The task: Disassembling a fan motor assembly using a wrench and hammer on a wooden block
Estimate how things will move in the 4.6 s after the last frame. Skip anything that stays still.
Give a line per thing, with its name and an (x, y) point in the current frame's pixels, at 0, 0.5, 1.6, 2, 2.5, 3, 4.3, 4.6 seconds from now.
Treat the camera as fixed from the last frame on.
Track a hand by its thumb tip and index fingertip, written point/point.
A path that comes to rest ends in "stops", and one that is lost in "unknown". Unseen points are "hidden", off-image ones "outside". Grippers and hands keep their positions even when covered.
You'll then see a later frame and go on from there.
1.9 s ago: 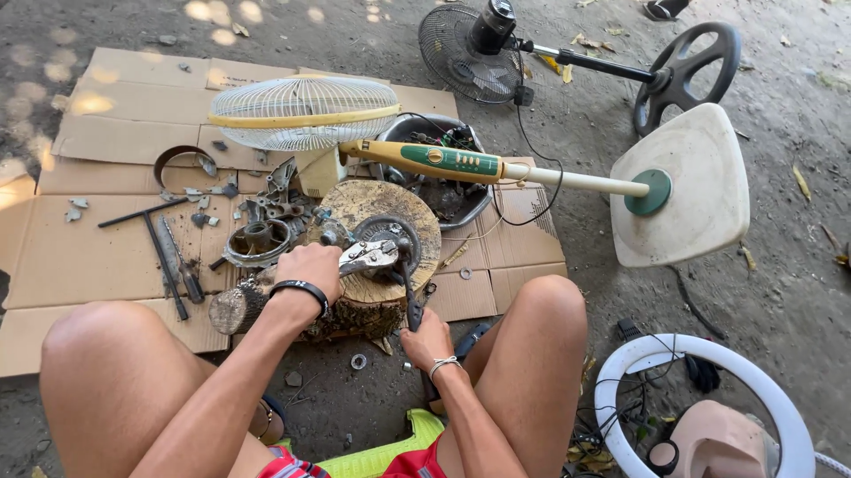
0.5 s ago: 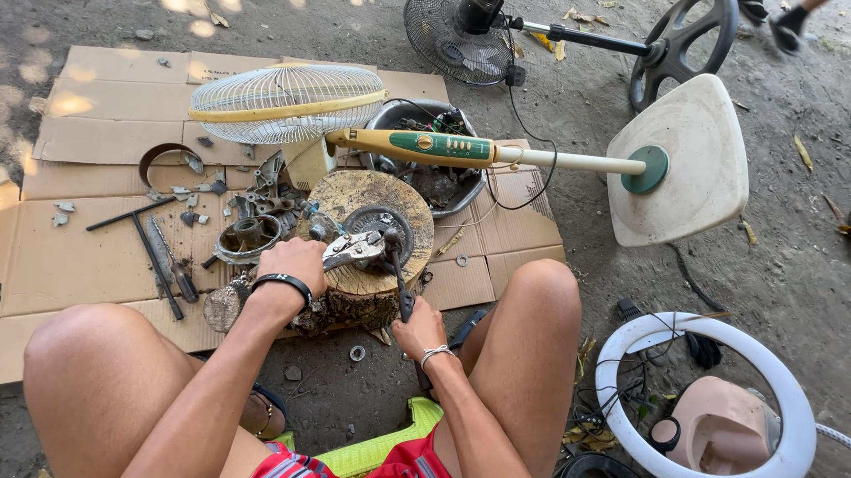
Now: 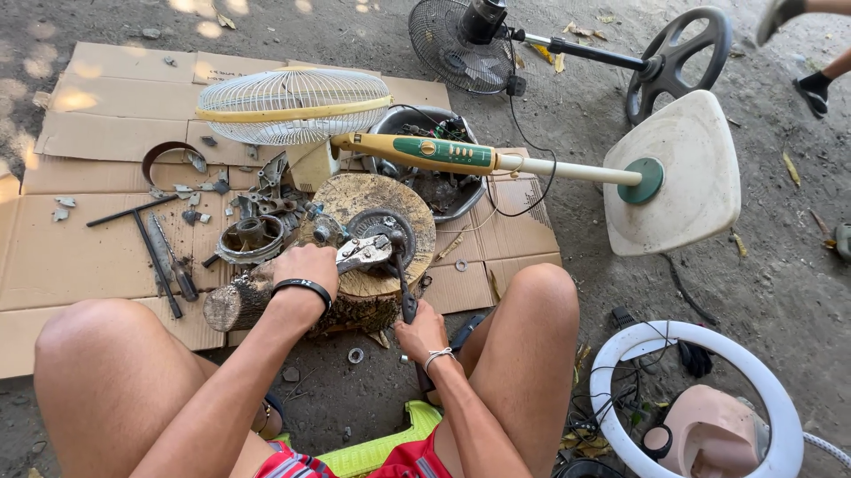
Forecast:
ball-peen hammer: (408, 304) (434, 276) (428, 301) (439, 290) (423, 307) (447, 300) (496, 240) (429, 270)
silver locking pliers: (351, 255) (355, 256) (362, 255) (366, 264) (369, 268) (360, 268) (358, 255) (358, 254)
left hand: (323, 268)/(325, 272) (328, 268)/(322, 277) (336, 271)/(331, 279) (338, 277)/(335, 289) (363, 298)/(346, 305) (338, 295)/(333, 290) (331, 270)/(326, 281) (334, 276)/(330, 285)
right hand: (399, 325)/(405, 321) (415, 305)/(424, 299) (418, 329)/(421, 328) (421, 306)/(424, 310) (415, 334)/(422, 339) (427, 322)/(432, 326) (451, 278)/(466, 284) (420, 295)/(423, 295)

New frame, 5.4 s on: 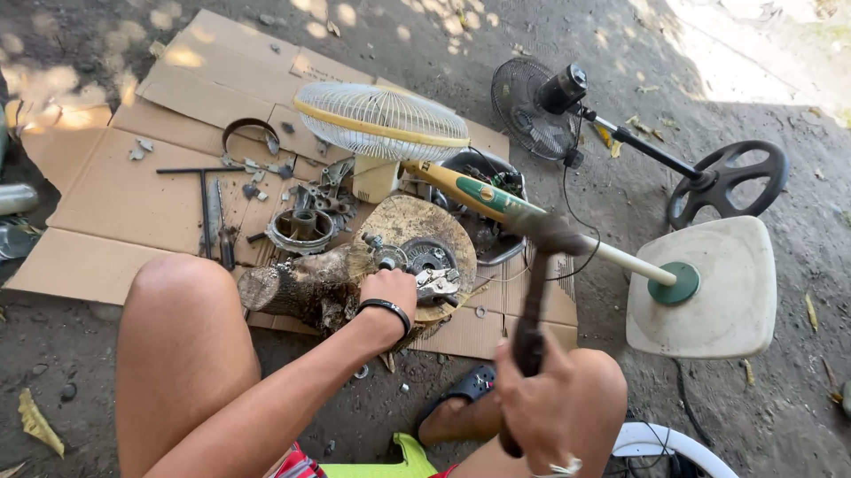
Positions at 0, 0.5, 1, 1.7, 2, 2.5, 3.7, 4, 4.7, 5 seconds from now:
ball-peen hammer: (531, 323) (473, 351) (467, 335) (455, 346) (455, 344) (453, 344) (448, 346) (446, 346) (458, 351) (530, 318)
silver locking pliers: (425, 284) (421, 278) (420, 278) (409, 280) (412, 279) stops
left hand: (399, 294)/(393, 302) (396, 293)/(390, 298) (394, 289)/(384, 297) (382, 280)/(374, 289) (385, 278)/(375, 281) (383, 279)/(384, 283) (380, 262)/(382, 271) (380, 262)/(383, 272) (381, 275)/(378, 279) (391, 276)/(380, 285)
right hand: (507, 345)/(513, 358) (460, 382)/(462, 384) (452, 350)/(456, 353) (437, 361)/(439, 364) (435, 360)/(437, 363) (436, 366)/(434, 368) (432, 366)/(431, 370) (430, 368)/(430, 370) (441, 372)/(443, 374) (496, 349)/(505, 341)

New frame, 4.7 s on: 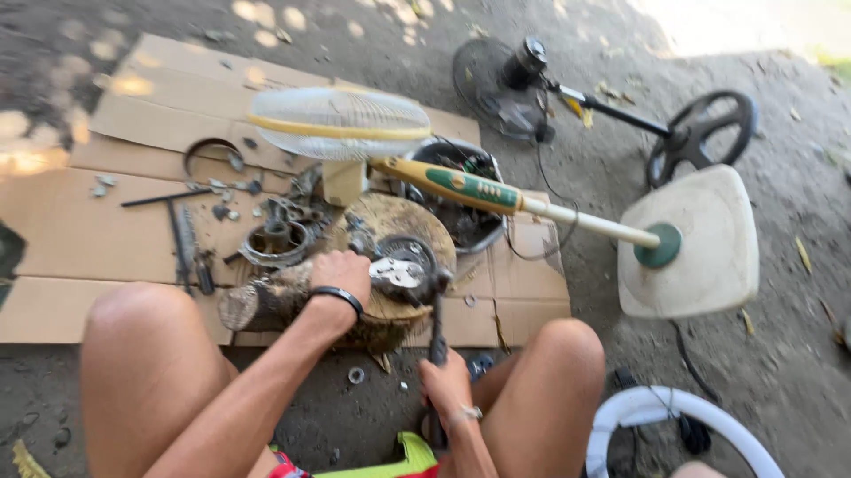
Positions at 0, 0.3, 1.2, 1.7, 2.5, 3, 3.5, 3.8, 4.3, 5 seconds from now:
ball-peen hammer: (437, 343) (494, 299) (449, 354) (437, 346) (481, 327) (439, 337) (454, 344) (471, 323) (436, 335) (513, 301)
left hand: (352, 277)/(350, 281) (362, 277)/(352, 287) (360, 282)/(351, 290) (354, 277)/(349, 281) (348, 284)/(343, 291) (353, 288)/(344, 298) (357, 294)/(348, 299) (356, 292)/(348, 298) (363, 289)/(353, 296) (369, 288)/(362, 298)
right hand: (423, 366)/(425, 367) (464, 334)/(473, 325) (433, 377)/(439, 381) (426, 378)/(428, 373) (454, 354)/(460, 350) (433, 358)/(435, 357) (440, 373)/(443, 375) (451, 355)/(457, 343) (433, 353)/(438, 359) (474, 336)/(481, 336)

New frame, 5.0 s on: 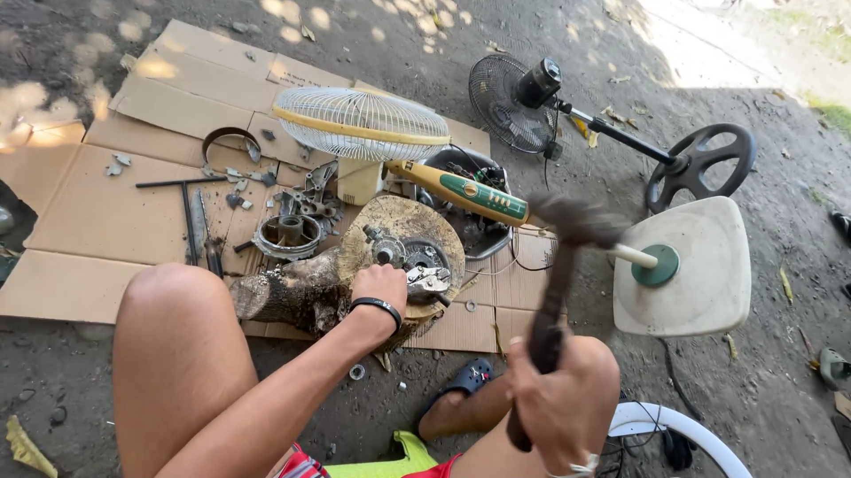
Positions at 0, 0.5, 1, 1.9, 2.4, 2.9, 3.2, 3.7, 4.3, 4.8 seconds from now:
ball-peen hammer: (552, 312) (460, 358) (450, 341) (446, 344) (445, 354) (577, 274) (460, 332) (482, 340) (462, 347) (517, 328)
silver locking pliers: (419, 280) (411, 286) (400, 282) (410, 279) stops
left hand: (393, 288)/(385, 298) (385, 287)/(378, 292) (371, 287)/(364, 298) (377, 281)/(373, 288) (388, 277)/(374, 279) (389, 276)/(381, 283) (392, 280)/(382, 285) stops
right hand: (511, 344)/(518, 344) (452, 375)/(452, 375) (438, 361)/(441, 363) (428, 363)/(430, 361) (428, 373)/(433, 374) (511, 305)/(522, 304) (453, 359)/(456, 362) (465, 367)/(473, 370) (452, 380)/(456, 381) (496, 358)/(505, 362)

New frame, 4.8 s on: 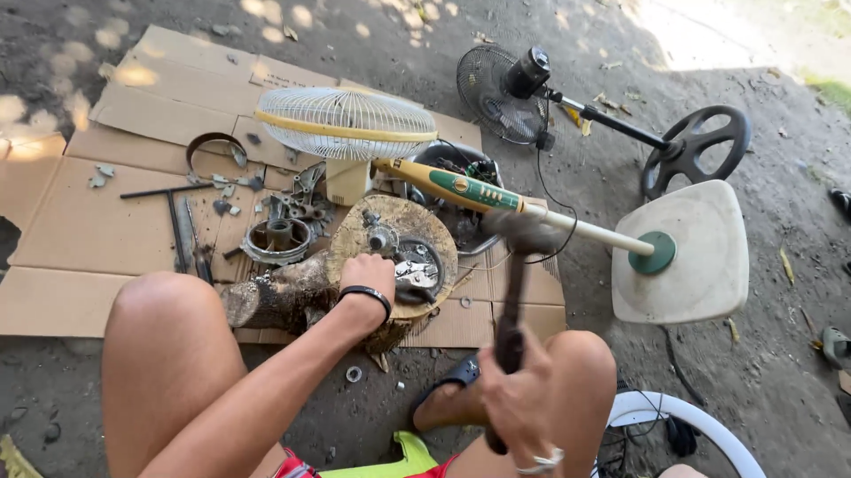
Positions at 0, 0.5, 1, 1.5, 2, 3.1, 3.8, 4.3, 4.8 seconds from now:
ball-peen hammer: (509, 321) (466, 337) (564, 296) (443, 354) (454, 332) (424, 339) stops
silver locking pliers: (407, 275) (406, 273) (410, 274) (404, 275) (399, 283) (371, 271) (374, 275) (374, 263) (382, 262)
round metal motor assembly: (410, 263) (414, 260) (414, 261) (410, 258) (418, 266) (427, 263) stops
left hand: (380, 280)/(371, 289) (377, 284)/(368, 292) (383, 282)/(375, 291) (376, 280)/(369, 287) (366, 288)/(356, 293) (356, 290)/(350, 278) (332, 284)/(348, 269) (333, 264)/(355, 246) (344, 260)/(366, 240)
right hand: (489, 353)/(498, 356) (456, 367)/(459, 364) (516, 330)/(525, 333) (434, 373)/(435, 371) (440, 350)/(444, 351) (412, 363)/(413, 365) stops

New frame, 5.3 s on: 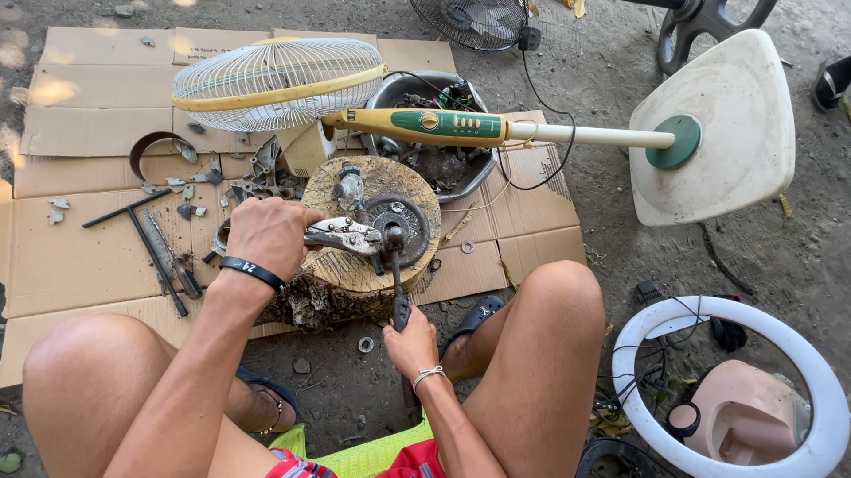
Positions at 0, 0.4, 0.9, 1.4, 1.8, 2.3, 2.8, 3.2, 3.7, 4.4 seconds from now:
left hand: (287, 228)/(318, 212) (293, 231)/(320, 212) (291, 234)/(318, 218) (291, 236)/(315, 218) (299, 242)/(311, 224) (301, 252)/(301, 238) (308, 242)/(311, 234) (307, 237)/(309, 227) (326, 252)/(315, 230) (330, 251)/(296, 231)

